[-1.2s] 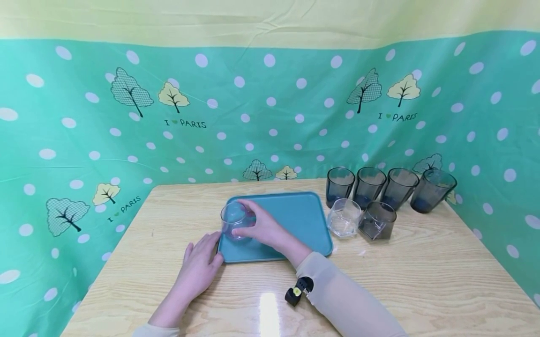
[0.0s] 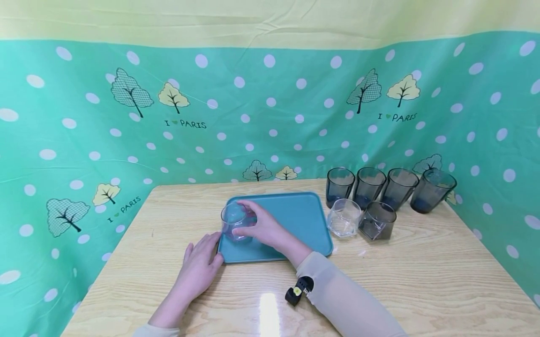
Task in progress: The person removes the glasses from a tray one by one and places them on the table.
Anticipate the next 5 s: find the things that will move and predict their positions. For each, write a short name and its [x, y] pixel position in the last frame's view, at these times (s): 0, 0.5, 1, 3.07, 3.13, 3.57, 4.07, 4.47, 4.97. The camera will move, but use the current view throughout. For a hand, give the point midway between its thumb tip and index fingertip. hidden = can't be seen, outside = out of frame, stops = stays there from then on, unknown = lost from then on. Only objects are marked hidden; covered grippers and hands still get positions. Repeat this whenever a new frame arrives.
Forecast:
right hand: [230, 216] [230, 217] [231, 217] [230, 219] [230, 219] [231, 219] [231, 219] [232, 216] [239, 209]

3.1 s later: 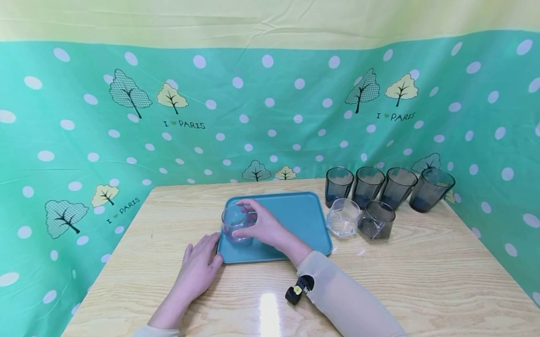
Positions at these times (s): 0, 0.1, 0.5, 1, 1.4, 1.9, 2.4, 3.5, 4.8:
clear faceted glass: [238, 223] [238, 223] [239, 222] [239, 222] [240, 220] [244, 215] [256, 208] [304, 200] [383, 186]
right hand: [230, 219] [230, 219] [231, 219] [230, 219] [232, 216] [238, 209] [249, 206] [303, 196] [390, 179]

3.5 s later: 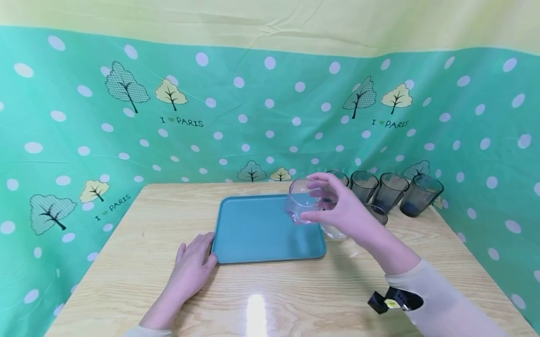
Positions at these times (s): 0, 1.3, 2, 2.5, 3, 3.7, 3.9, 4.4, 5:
clear faceted glass: [304, 201] [380, 190] [415, 196] [418, 206] [412, 216] [405, 220] stops
right hand: [302, 197] [386, 183] [420, 188] [423, 201] [415, 208] [410, 213] stops

